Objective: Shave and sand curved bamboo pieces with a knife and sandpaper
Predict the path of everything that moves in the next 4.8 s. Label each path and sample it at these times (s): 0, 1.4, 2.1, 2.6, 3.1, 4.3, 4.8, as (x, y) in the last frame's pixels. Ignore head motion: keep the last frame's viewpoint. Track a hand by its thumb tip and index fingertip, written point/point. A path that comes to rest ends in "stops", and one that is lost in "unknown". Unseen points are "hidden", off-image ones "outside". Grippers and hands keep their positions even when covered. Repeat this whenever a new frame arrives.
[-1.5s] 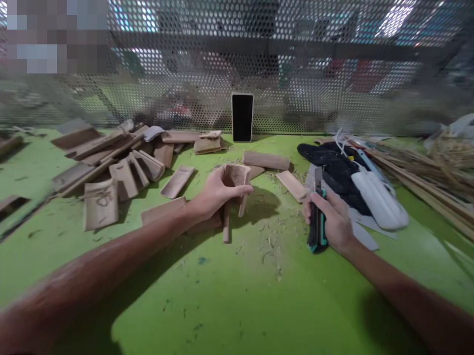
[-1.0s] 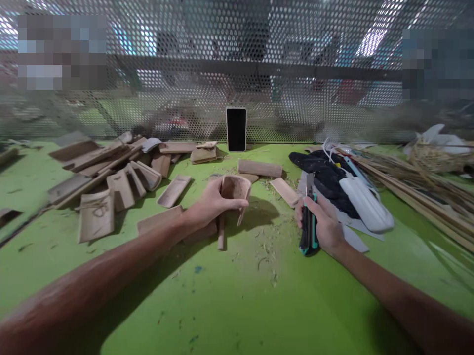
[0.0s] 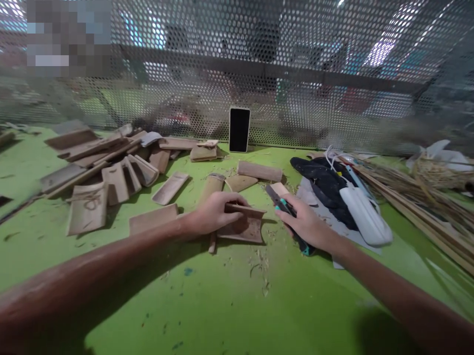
curved bamboo piece: (243, 225) (247, 215) (253, 209) (251, 209) (252, 208) (244, 208) (244, 211)
left hand: (242, 213)/(251, 211) (244, 197)/(245, 202) (243, 199)/(244, 187) (241, 202)/(243, 189) (240, 202)/(244, 191) (233, 204)/(243, 180) (242, 200)/(241, 195)
right hand: (274, 209)/(272, 204) (273, 212)/(275, 213) (274, 212)/(276, 213) (274, 212)/(275, 213) (274, 212)/(276, 214) stops

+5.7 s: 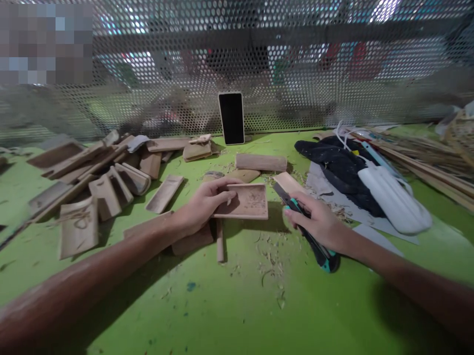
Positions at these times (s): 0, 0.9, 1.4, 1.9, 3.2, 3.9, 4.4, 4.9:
curved bamboo piece: (244, 201) (240, 202) (239, 208) (246, 228) (253, 207) (251, 207) (252, 205) (254, 203)
black and teal utility knife: (304, 224) (280, 221) (279, 222) (289, 222) (304, 242) (300, 244) (296, 240) (299, 242)
left hand: (239, 192)/(243, 186) (243, 192)/(244, 194) (243, 200)/(245, 204) (245, 209)/(246, 208) (258, 213)/(245, 208) (261, 211)/(244, 204) (264, 210)/(247, 202) (264, 209)/(247, 201)
right hand: (283, 210)/(284, 210) (288, 221)/(272, 208) (287, 222)/(272, 210) (282, 220)/(275, 208) (278, 223)/(290, 240) (278, 224)/(286, 233) (290, 238)/(286, 238) (294, 238)/(288, 237)

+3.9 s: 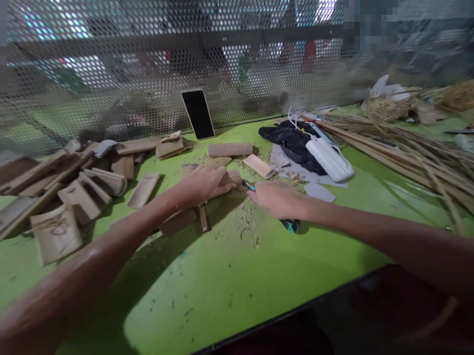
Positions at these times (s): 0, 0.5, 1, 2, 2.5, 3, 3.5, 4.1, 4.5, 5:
curved bamboo piece: (226, 183) (226, 182) (228, 180) (226, 179) (226, 178) (223, 179) (218, 175) stops
black and teal utility knife: (270, 204) (266, 202) (268, 203) (263, 202) (262, 204) (263, 199) stops
left hand: (234, 184)/(220, 183) (236, 183)/(223, 181) (236, 182)/(222, 180) (236, 182)/(221, 182) (235, 181)/(218, 184) (231, 184)/(216, 186) (227, 171)/(207, 173) (227, 171)/(209, 171) (228, 172)/(208, 171) (228, 170)/(213, 171)
right hand: (250, 193)/(259, 200) (261, 202)/(259, 204) (264, 200)/(260, 202) (260, 197)/(256, 201) (252, 196)/(248, 199) unknown

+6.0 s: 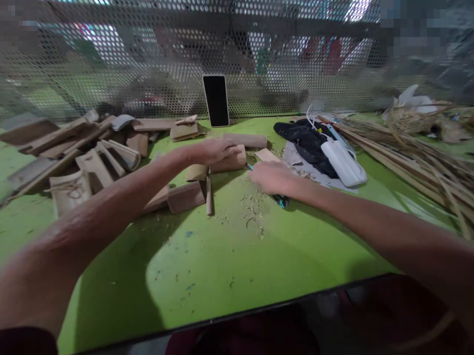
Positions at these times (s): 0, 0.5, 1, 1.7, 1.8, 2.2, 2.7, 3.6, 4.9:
curved bamboo piece: (230, 160) (230, 160) (230, 161) (231, 159) (231, 160) (230, 170) (233, 162) stops
left hand: (240, 151)/(234, 153) (242, 153)/(230, 153) (244, 154)/(233, 152) (246, 159)/(235, 152) (245, 159)/(235, 151) (241, 178)/(234, 157) (243, 166)/(234, 155) (246, 162)/(238, 156) (245, 156)/(232, 158)

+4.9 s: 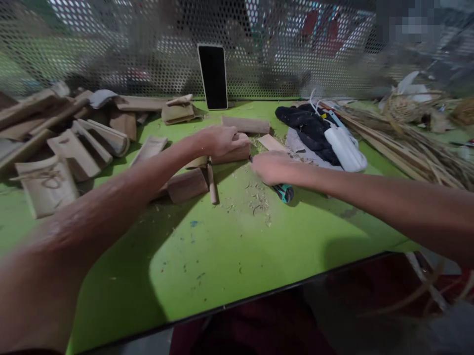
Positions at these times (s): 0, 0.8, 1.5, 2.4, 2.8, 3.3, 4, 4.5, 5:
curved bamboo piece: (233, 149) (232, 149) (233, 148) (214, 139) (230, 145) (236, 148) (234, 145) (237, 147) (240, 149)
black and teal utility knife: (273, 180) (273, 173) (269, 175) (282, 162) (273, 172) (284, 182) (280, 179) (267, 179) (277, 177)
left hand: (250, 141)/(233, 144) (246, 138)/(230, 146) (246, 139)/(232, 146) (226, 140)/(214, 137) (242, 159)/(233, 140) (249, 157)/(236, 145) (245, 155)/(233, 145) (250, 153)/(235, 145) (250, 147)/(238, 144)
right hand: (268, 177)/(264, 177) (254, 164)/(262, 171) (262, 174)/(258, 171) (261, 148)/(267, 153) (250, 152)/(257, 163) (264, 172)/(273, 180) (261, 172)/(271, 183) (263, 177)/(266, 182) (268, 172)/(271, 176)

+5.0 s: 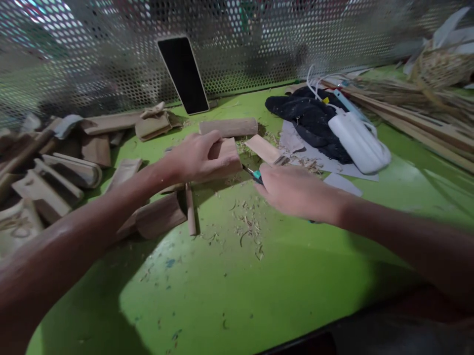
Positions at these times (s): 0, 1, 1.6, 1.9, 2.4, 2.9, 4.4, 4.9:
curved bamboo piece: (222, 159) (225, 161) (225, 162) (230, 162) (218, 171) (220, 159) (225, 169) hidden
black and teal utility knife: (270, 187) (283, 190) (282, 191) (283, 192) (286, 180) (281, 197) (274, 198) (272, 201)
left hand: (232, 157)/(221, 153) (241, 152)/(222, 156) (242, 152)/(226, 157) (247, 159)/(229, 155) (229, 184)/(217, 162) (232, 159)/(218, 156) (239, 152)/(220, 165) unknown
right hand: (258, 184)/(264, 186) (258, 182)/(273, 189) (258, 188)/(265, 188) (268, 187)/(268, 192) (259, 169)/(274, 176) (258, 183)/(268, 190) (266, 192)/(260, 197) (261, 191)/(255, 194)

